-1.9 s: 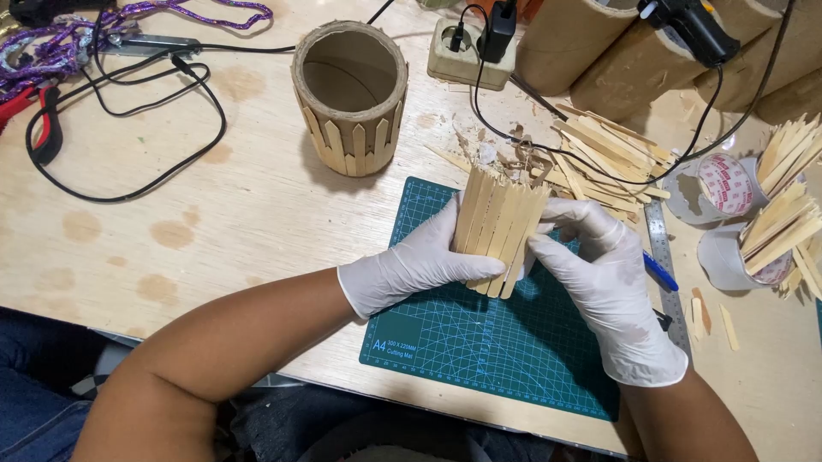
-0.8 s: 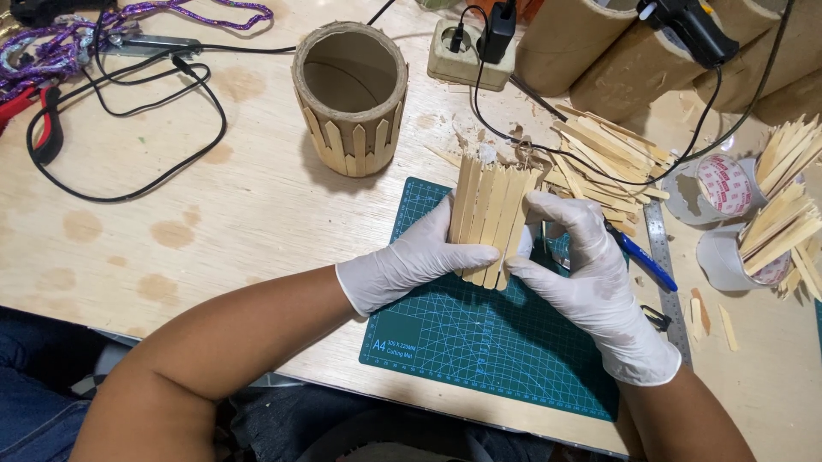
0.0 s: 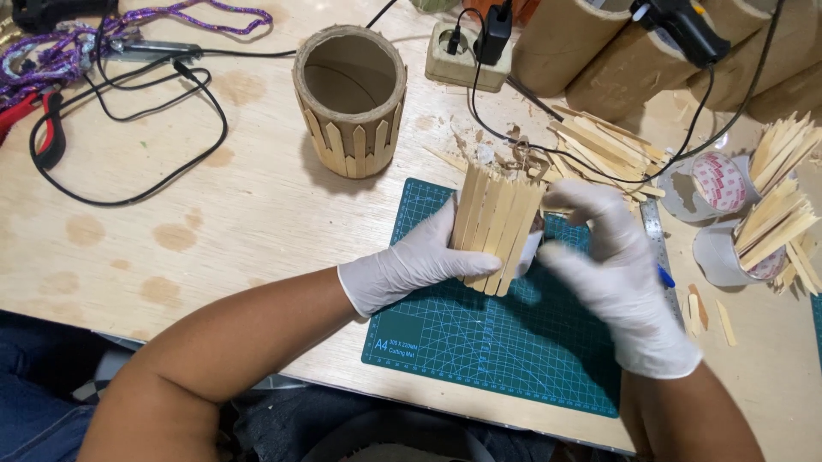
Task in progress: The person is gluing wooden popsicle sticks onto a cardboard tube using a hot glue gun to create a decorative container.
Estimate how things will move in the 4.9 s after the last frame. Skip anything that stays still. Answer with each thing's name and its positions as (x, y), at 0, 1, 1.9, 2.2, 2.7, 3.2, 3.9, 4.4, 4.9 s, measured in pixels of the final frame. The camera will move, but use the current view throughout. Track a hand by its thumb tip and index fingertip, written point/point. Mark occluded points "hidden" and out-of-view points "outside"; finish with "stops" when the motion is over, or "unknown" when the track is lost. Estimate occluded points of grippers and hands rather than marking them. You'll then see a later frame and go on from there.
cardboard ring partly covered with popsicle sticks: (497, 228) (483, 216) (488, 222) (488, 218) (492, 214) (486, 210) (494, 218) (488, 210) (488, 214)
black hot glue gun: (685, 27) (741, 45) (596, 285) (604, 279) (599, 261) (609, 240) (619, 252) (613, 254) (630, 239)
left hand: (500, 266)/(518, 207) (479, 238)/(488, 183) (488, 244)/(490, 195) (486, 237)/(490, 188) (492, 237)/(455, 155) (495, 256)/(455, 149) (495, 244)/(458, 150) (489, 234)/(454, 147) (490, 262)/(463, 147)
right hand: (542, 243)/(560, 188) (705, 100)/(723, 36) (564, 306)/(557, 278) (571, 297)/(563, 279) (559, 289)/(568, 247) (575, 263)/(568, 263) (585, 273)/(575, 247) (583, 277)/(567, 262) (596, 258)/(591, 238)

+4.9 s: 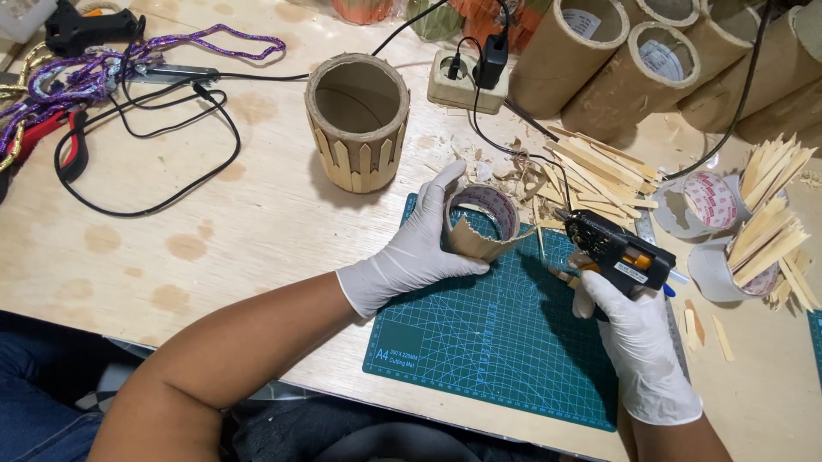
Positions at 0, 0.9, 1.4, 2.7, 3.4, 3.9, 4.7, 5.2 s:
cardboard ring partly covered with popsicle sticks: (483, 226) (482, 227) (482, 227) (482, 218) (490, 244) (490, 249) (487, 245) (485, 243)
black hot glue gun: (619, 250) (612, 251) (612, 251) (599, 272) (591, 292) (588, 293) (588, 287) (581, 286)
left hand: (486, 272)/(459, 163) (485, 272)/(460, 164) (483, 272)/(461, 166) (460, 221)/(467, 180) (488, 258)/(474, 195) (494, 271)/(483, 202) (492, 262)/(479, 206) (492, 259)/(479, 207)
right hand: (587, 269)/(583, 250) (581, 267)/(582, 243) (581, 267)/(576, 249) (570, 292)/(567, 260) (566, 318)/(541, 305) (567, 321)/(542, 304) (570, 315)/(536, 279) (565, 317)/(528, 276)

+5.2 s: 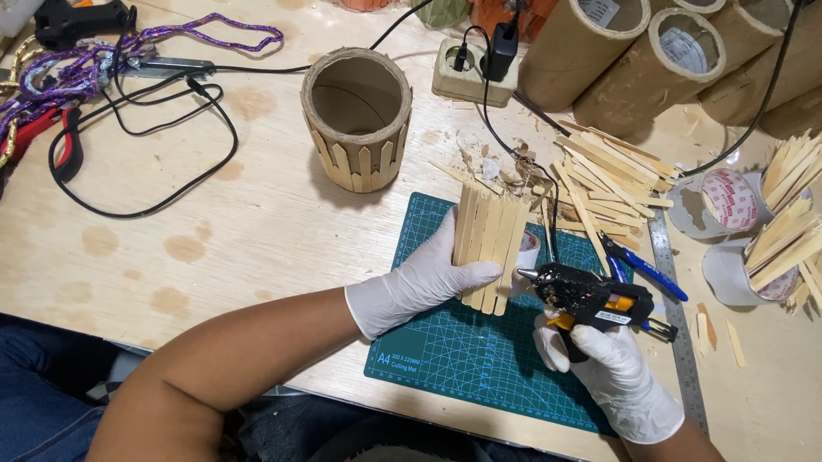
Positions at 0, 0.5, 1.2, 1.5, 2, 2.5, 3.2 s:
black hot glue gun: (592, 298) (590, 297) (609, 287) (605, 294) (590, 293) (585, 290) (586, 281)
left hand: (499, 269)/(486, 209) (498, 269)/(484, 207) (497, 270)/(486, 191) (497, 272)/(484, 192) stops
right hand: (574, 331)/(536, 284) (570, 331)/(535, 295) (563, 317)/(556, 296) (562, 328)/(551, 308) (552, 329)/(532, 298) (549, 325)/(528, 289) (543, 314)/(539, 295)

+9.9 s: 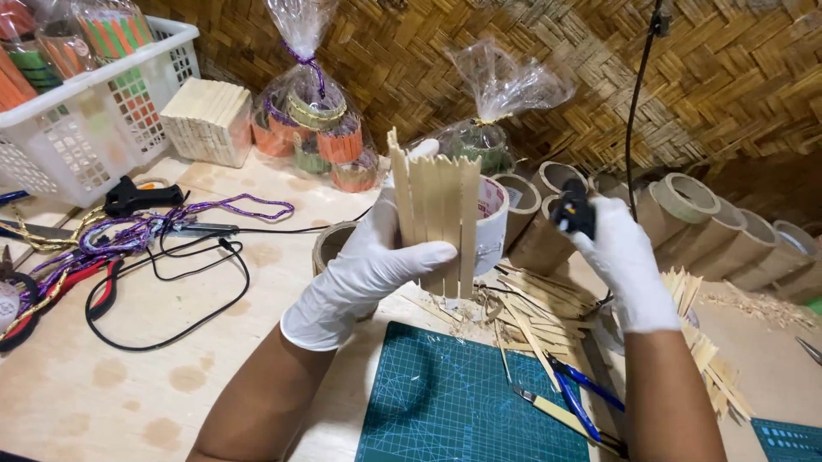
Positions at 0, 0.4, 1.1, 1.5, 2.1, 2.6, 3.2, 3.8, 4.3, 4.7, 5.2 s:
cardboard ring partly covered with popsicle sticks: (446, 221) (432, 221) (434, 230) (429, 223) (440, 228) (453, 231) (464, 251) (512, 285) (511, 292) (513, 292) (499, 271)
black hot glue gun: (574, 209) (556, 199) (563, 210) stops
single wooden popsicle stick: hidden hidden hidden hidden hidden hidden hidden (549, 336) (542, 323) (547, 326) (617, 324)
left hand: (468, 257)/(448, 172) (464, 264)/(446, 188) (456, 273)/(446, 169) (444, 269)/(427, 147) (460, 273)/(444, 159) (457, 282)/(453, 183) (474, 284)/(470, 217) (508, 299)/(509, 232) (510, 309)/(508, 234) (514, 314)/(511, 238) (500, 293)/(492, 214)
right hand: (565, 232)/(580, 212) (553, 221)/(567, 189) (684, 405)/(676, 393) (713, 372)/(713, 366) (681, 349)/(686, 330) (666, 341)/(680, 341) (757, 304)/(764, 300) (581, 296)/(594, 279) (568, 290)/(579, 269) (567, 301)/(584, 272) (631, 289)/(642, 259)

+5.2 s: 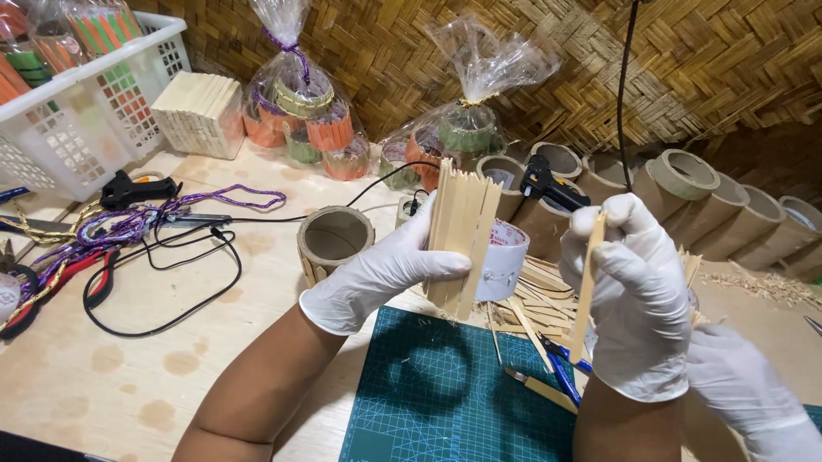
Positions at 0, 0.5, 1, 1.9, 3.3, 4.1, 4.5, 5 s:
cardboard ring partly covered with popsicle sticks: (471, 241) (481, 252) (487, 246) (487, 255) (490, 256) stops
single wooden popsicle stick: (587, 289) (539, 276) (533, 271) (525, 269) (519, 269) stops
left hand: (465, 259)/(469, 187) (477, 270)/(481, 203) (473, 276)/(481, 202) (489, 275)/(490, 201) stops
right hand: (600, 251)/(613, 222) (555, 255)/(582, 203) (544, 250)/(577, 195) (536, 254)/(566, 199) (530, 253)/(553, 201) (526, 253)/(543, 202) stops

